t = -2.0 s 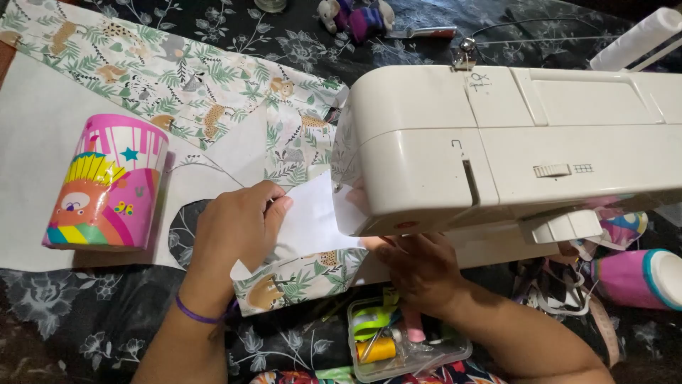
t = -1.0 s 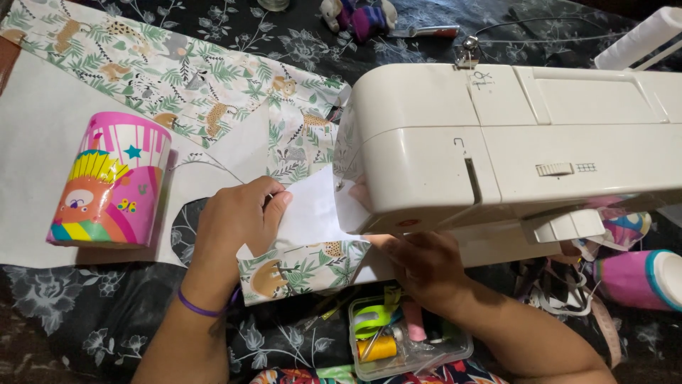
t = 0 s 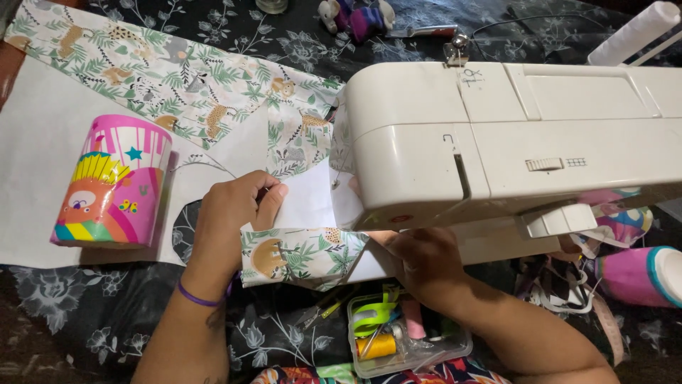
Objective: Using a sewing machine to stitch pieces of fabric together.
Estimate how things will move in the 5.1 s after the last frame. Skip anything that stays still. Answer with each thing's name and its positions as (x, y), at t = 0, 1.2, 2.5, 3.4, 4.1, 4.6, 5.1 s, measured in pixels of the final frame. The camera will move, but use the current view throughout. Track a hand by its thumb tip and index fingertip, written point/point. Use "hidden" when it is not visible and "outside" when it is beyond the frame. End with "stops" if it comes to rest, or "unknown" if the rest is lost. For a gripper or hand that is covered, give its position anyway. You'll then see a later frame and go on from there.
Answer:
white and jungle-print fabric piece: (312, 222) (314, 217) (292, 209) (328, 239) (296, 207) stops
left hand: (276, 182)/(275, 192) (275, 181)/(276, 188) (265, 173)/(289, 166) (390, 288)/(377, 299) (365, 247)/(378, 250) (366, 244)/(375, 259) (341, 256)/(355, 255)
right hand: (379, 234)/(362, 227) (386, 238)/(369, 234) (405, 343)/(390, 277) (381, 251)/(374, 243) (378, 261)/(370, 252) (386, 260)/(391, 264) (376, 257)/(374, 252)

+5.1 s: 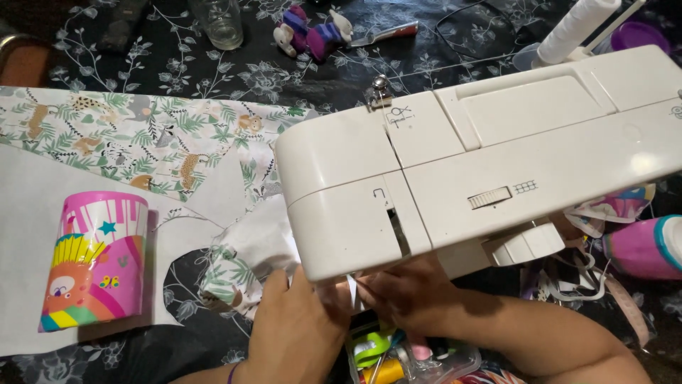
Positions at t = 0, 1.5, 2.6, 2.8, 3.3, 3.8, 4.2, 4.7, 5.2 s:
right hand: (362, 288)/(359, 283) (368, 277)/(372, 297) (368, 278)/(387, 300) (364, 279)/(381, 295) (365, 279)/(382, 298) (396, 311)/(392, 295) (363, 278)/(379, 292) (375, 279)/(388, 294) (368, 274)/(387, 292)

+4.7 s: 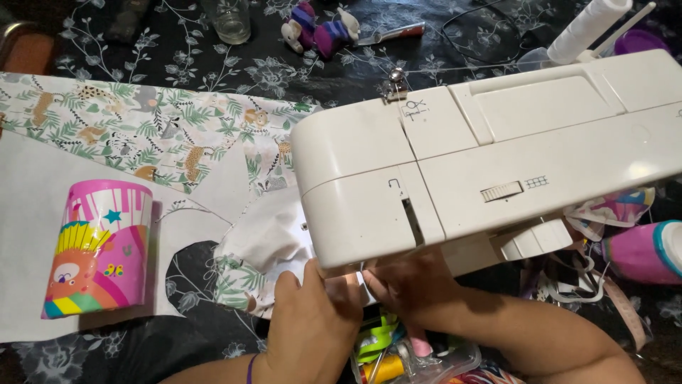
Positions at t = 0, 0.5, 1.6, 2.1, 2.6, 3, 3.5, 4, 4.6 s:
right hand: (378, 276)/(392, 291) (373, 270)/(391, 288) (368, 276)/(394, 290) (369, 336)/(356, 282) (386, 284)/(358, 280) (388, 280)/(393, 293) (381, 270)/(374, 279) (379, 263)/(355, 258) (365, 266)/(356, 265)

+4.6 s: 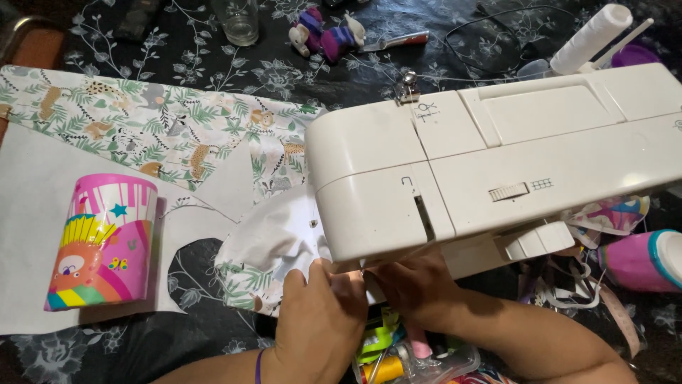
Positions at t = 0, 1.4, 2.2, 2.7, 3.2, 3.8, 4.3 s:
white and jungle-print fabric piece: (279, 245) (279, 239) (279, 236) (279, 234) (278, 232) stops
left hand: (338, 291)/(349, 290) (336, 283)/(347, 291) (334, 281)/(345, 291) (331, 279)/(344, 293) (331, 280)/(344, 289) (334, 273)/(345, 275) (334, 269)/(342, 267)
right hand: (369, 265)/(360, 264) (368, 268)/(387, 284) (370, 266)/(384, 287) (368, 266)/(392, 288) stops

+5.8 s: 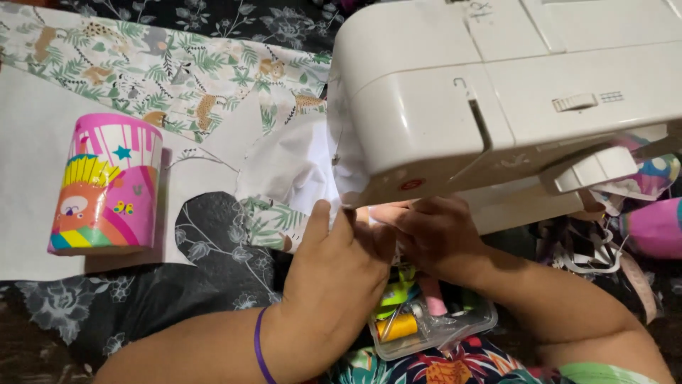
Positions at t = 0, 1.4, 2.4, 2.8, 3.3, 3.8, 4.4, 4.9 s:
left hand: (374, 255)/(378, 231) (334, 241)/(349, 237) (336, 247)/(352, 240) (337, 250)/(353, 241) (335, 248)/(354, 237) (331, 245)/(351, 241) (332, 241)/(351, 245) (337, 239)/(351, 241)
right hand: (394, 230)/(381, 215) (401, 236)/(374, 222) (398, 224)/(375, 223) (393, 222)/(380, 223) (393, 225)/(378, 222) (398, 219)/(401, 234) (400, 220)/(383, 223) (393, 220)/(388, 224)

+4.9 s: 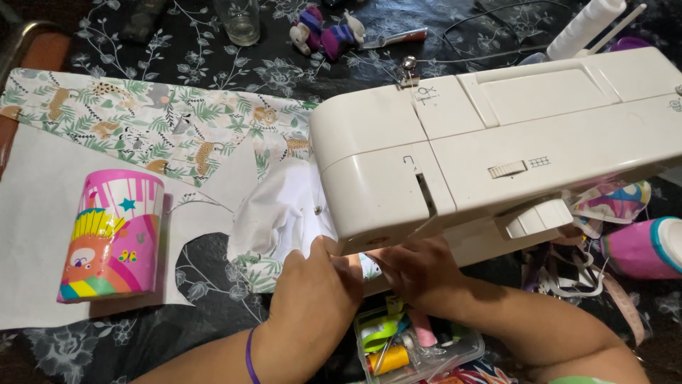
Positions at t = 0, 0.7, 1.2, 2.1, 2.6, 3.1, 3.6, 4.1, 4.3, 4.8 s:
white and jungle-print fabric piece: (286, 221) (284, 216) (282, 213) (281, 210) stops
left hand: (327, 276)/(340, 278) (348, 260)/(338, 260) (345, 257)/(333, 268) (350, 260)/(334, 276) (346, 259)/(333, 274) (350, 262)/(327, 239) (347, 261)/(331, 241) stops

